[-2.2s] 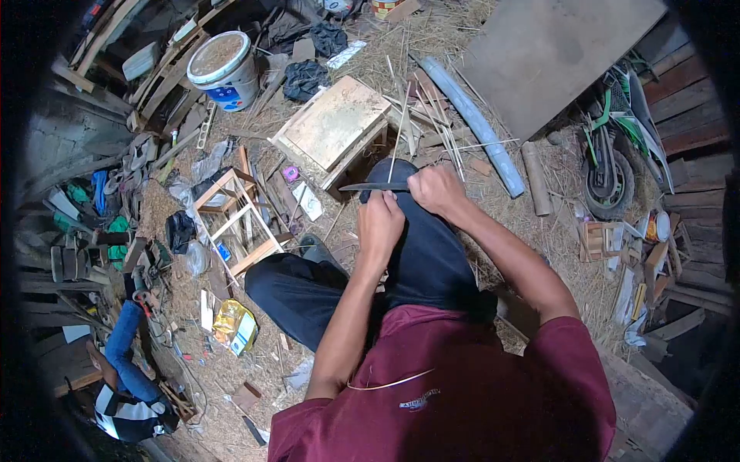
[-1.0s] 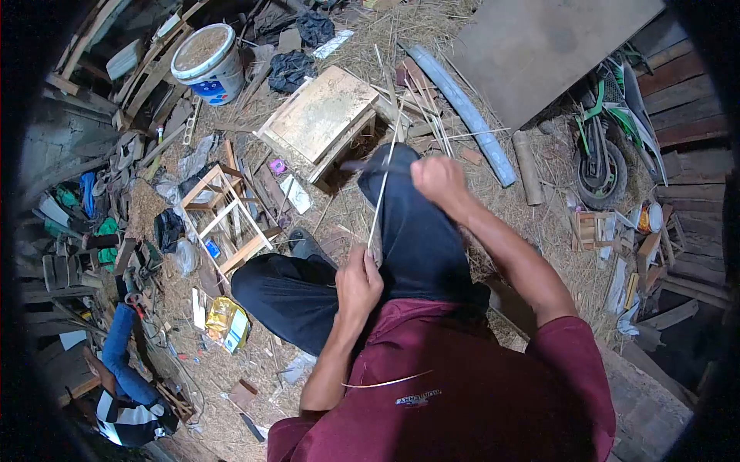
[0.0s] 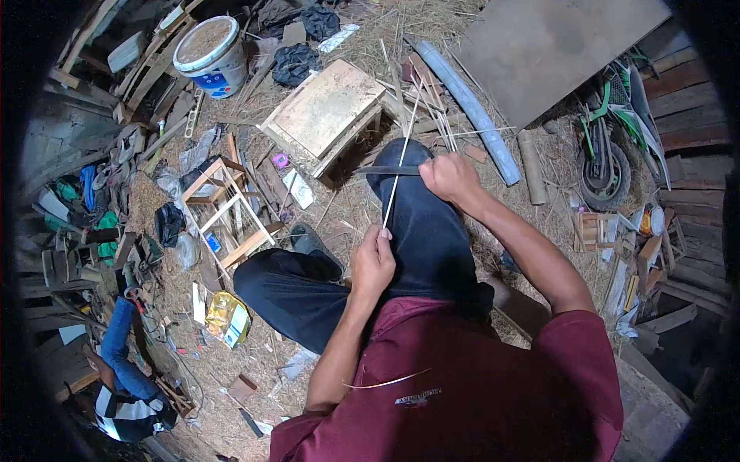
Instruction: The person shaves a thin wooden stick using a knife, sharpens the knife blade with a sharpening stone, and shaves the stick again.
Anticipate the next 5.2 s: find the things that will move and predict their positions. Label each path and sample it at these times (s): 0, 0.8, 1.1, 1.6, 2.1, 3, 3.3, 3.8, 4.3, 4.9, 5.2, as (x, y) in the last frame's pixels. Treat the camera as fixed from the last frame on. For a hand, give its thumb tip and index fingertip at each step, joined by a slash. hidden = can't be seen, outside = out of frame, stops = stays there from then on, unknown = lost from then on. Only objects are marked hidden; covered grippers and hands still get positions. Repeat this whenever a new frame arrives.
dark-bladed knife: (395, 170) (398, 173) (403, 170) (424, 149) (397, 176) (400, 174) (417, 165) (409, 167) (433, 156) (444, 104) (422, 110)
thin wooden stick: (402, 156) (410, 144) (415, 151) (398, 219) (417, 130) (405, 159) (391, 207) (404, 181) (383, 232) (410, 214) (403, 237)
left hand: (382, 234)/(386, 237) (387, 213)/(391, 221) (396, 223)/(401, 232) (363, 305)/(367, 313) (396, 191)/(404, 206) (385, 234)/(391, 250) (364, 295)/(371, 306) (375, 264)/(379, 275) (345, 318)/(351, 328) (385, 284)/(391, 293) (402, 231)/(412, 240)
right hand: (424, 165)/(436, 174) (429, 168)/(441, 179) (433, 169)/(443, 178) (451, 154)/(457, 167) (429, 170)/(441, 181) (431, 169)/(442, 180) (448, 163)/(455, 174) (441, 162)/(451, 177) (456, 154)/(464, 174) (431, 130)/(430, 153) (416, 138)/(418, 158)

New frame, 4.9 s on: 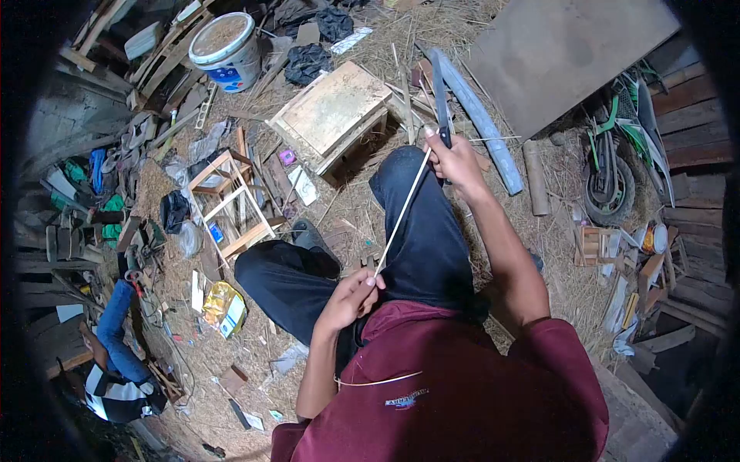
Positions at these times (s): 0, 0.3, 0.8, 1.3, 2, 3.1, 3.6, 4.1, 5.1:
dark-bladed knife: (442, 106) (420, 112) (395, 180) (389, 180) (408, 173) (450, 149) (404, 171) (435, 146) (410, 170)
thin wooden stick: (404, 211) (395, 233) (388, 189) (391, 189) (393, 198) (367, 233) (398, 200) (393, 237) (399, 205)
left hand: (374, 278)/(380, 289) (394, 228)/(404, 237) (391, 181)/(400, 190) (392, 185)/(401, 194) (394, 201)/(402, 210) (364, 243)/(371, 257) (400, 204)/(406, 216) (391, 246)/(395, 257) (397, 214)/(401, 220)
right hand: (428, 131)/(426, 154) (413, 138)/(415, 158) (434, 190)/(435, 183) (433, 183)/(435, 180) (447, 179)/(448, 178) (461, 175)/(469, 172) (443, 185)/(444, 183) (458, 173)/(463, 173) (449, 180)/(451, 179)

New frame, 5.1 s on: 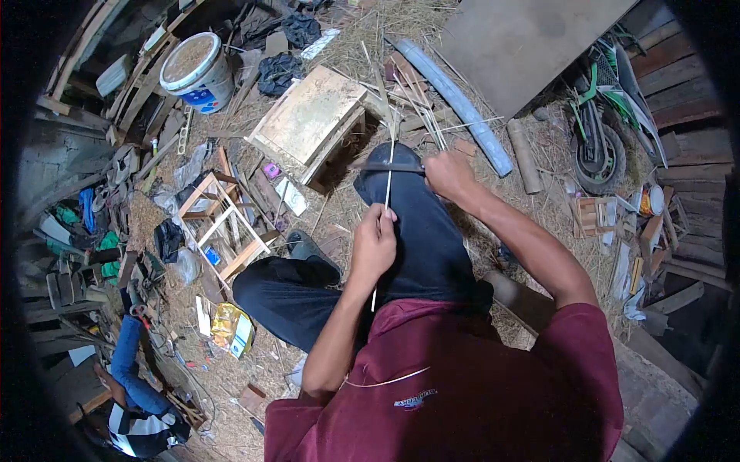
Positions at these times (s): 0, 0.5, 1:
dark-bladed knife: (393, 167) (391, 116) (388, 46)
thin wooden stick: (386, 206) (355, 270) (275, 204)
left hand: (385, 215)/(390, 221) (352, 288)/(360, 296) (275, 229)/(294, 230)
right hand: (435, 173)/(437, 172) (439, 158)/(449, 158) (389, 84)/(380, 89)

